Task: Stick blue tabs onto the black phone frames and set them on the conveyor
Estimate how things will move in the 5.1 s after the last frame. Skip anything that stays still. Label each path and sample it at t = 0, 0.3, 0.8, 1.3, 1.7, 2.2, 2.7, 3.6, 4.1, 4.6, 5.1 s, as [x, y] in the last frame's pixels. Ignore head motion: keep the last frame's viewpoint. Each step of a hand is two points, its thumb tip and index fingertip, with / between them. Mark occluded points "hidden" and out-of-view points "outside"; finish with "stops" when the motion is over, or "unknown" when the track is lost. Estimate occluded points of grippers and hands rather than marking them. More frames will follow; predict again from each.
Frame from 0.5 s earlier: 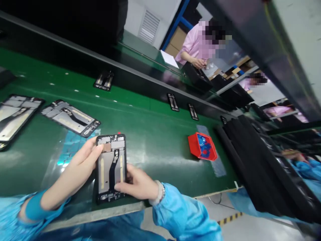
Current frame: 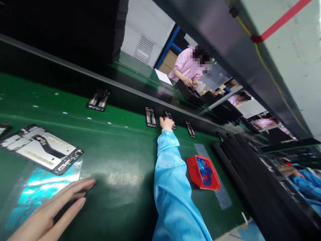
black phone frame: [170, 120] [154, 139] [99, 208] [109, 199] [109, 199] [109, 199] [109, 199] [106, 206] outside outside outside
small blue tab: hidden hidden hidden [15, 206] outside [57, 236] [63, 231] [125, 188] [85, 214] [81, 213] [80, 216]

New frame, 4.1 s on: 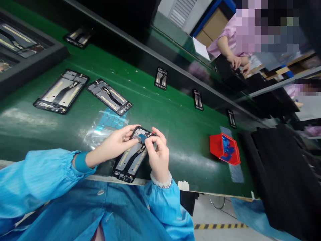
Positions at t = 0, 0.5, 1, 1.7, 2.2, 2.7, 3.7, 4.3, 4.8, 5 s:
left hand: [140, 139]/[141, 126] [139, 141]/[142, 125] [139, 141]/[143, 126] [140, 140]/[143, 127] [138, 138]/[141, 129] [138, 138]/[141, 129] [139, 142]/[144, 126] [137, 147]/[143, 127] stops
right hand: [148, 140]/[147, 145] [143, 138]/[143, 144] [142, 138]/[142, 145] [142, 138]/[142, 145] [143, 139]/[142, 145] [142, 140]/[141, 147] [146, 144]/[152, 132] [146, 144]/[145, 133] [140, 141]/[139, 143] [143, 139]/[141, 141]

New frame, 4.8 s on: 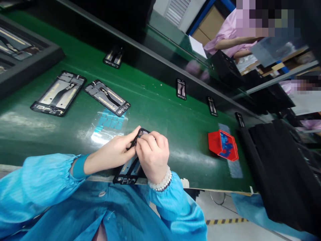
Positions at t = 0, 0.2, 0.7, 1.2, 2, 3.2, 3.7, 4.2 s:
black phone frame: [132, 157] [132, 156] [134, 151] [135, 153] [134, 156] [183, 89] stops
black phone frame: [181, 89] [181, 89] [181, 89] [181, 89] [181, 89] [197, 93] [174, 117] [145, 138]
left hand: [135, 147]/[141, 127] [135, 145]/[140, 127] [134, 129]/[135, 128] [135, 132]/[135, 122] [135, 141]/[140, 124] unknown
right hand: [138, 140]/[138, 142] [142, 138]/[140, 141] [242, 139]/[246, 142] [137, 142]/[135, 140] [146, 141]/[137, 138] [184, 90]/[187, 90] [172, 125]/[185, 115] [132, 147]/[134, 132]

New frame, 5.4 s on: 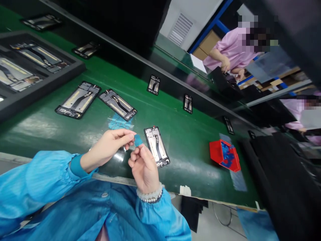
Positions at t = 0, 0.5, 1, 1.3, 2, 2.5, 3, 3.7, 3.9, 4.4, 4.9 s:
black phone frame: [157, 147] [157, 147] [157, 147] [157, 147] [146, 148] [139, 156] [138, 156] [137, 158] stops
small blue tab: [138, 141] [139, 145] [142, 149] [142, 150] [164, 141] [143, 141] [143, 141] [143, 143] stops
left hand: [136, 137]/[136, 138] [141, 140]/[137, 145] [144, 147]/[142, 148] [144, 147]/[141, 148] [143, 141]/[145, 132] [141, 142]/[145, 130] [140, 142]/[146, 132] [141, 142]/[147, 134] [142, 142]/[146, 135] [144, 143]/[147, 140] [143, 143]/[142, 146]
right hand: [142, 147]/[138, 146] [143, 153]/[137, 152] [144, 152]/[142, 159] [144, 152]/[143, 161] [142, 157]/[163, 143] [148, 141]/[146, 146] [148, 141]/[147, 146] [148, 143]/[147, 147] [148, 143]/[147, 148] stops

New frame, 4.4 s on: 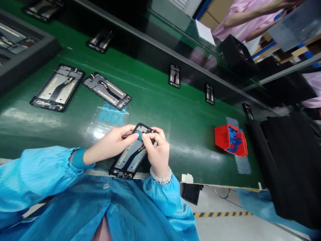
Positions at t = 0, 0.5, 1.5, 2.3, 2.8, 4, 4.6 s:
black phone frame: [131, 152] [131, 153] [137, 151] [135, 150] [131, 152] [133, 144] [129, 150]
left hand: [139, 135]/[143, 130] [137, 135]/[137, 138] [137, 134]/[143, 128] [139, 136]/[146, 125] [138, 140]/[144, 125] [139, 129]/[141, 121] [137, 134]/[144, 125]
right hand: [144, 135]/[143, 141] [144, 136]/[143, 142] [142, 137]/[155, 128] [150, 132]/[155, 127] [140, 135]/[139, 135] [238, 126]/[231, 131] [147, 137]/[137, 133]

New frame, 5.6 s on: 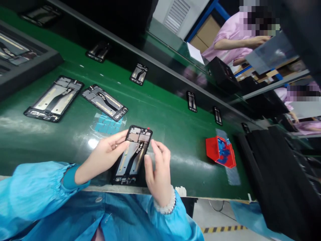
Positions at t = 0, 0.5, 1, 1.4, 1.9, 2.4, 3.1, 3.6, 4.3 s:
black phone frame: [132, 155] [180, 93] [180, 98] stops
black phone frame: [192, 101] [192, 101] [193, 103] [143, 150] [141, 147] stops
small blue tab: hidden hidden hidden hidden hidden [125, 124] [128, 151] [128, 152] [125, 162]
right hand: [145, 159]/[147, 143] [182, 93]/[184, 93] [189, 105]/[202, 105] [138, 162]/[156, 145] [121, 138]/[124, 129] [128, 128]/[124, 128] [133, 158]/[130, 155] [136, 158]/[127, 155] [127, 167]/[124, 169]

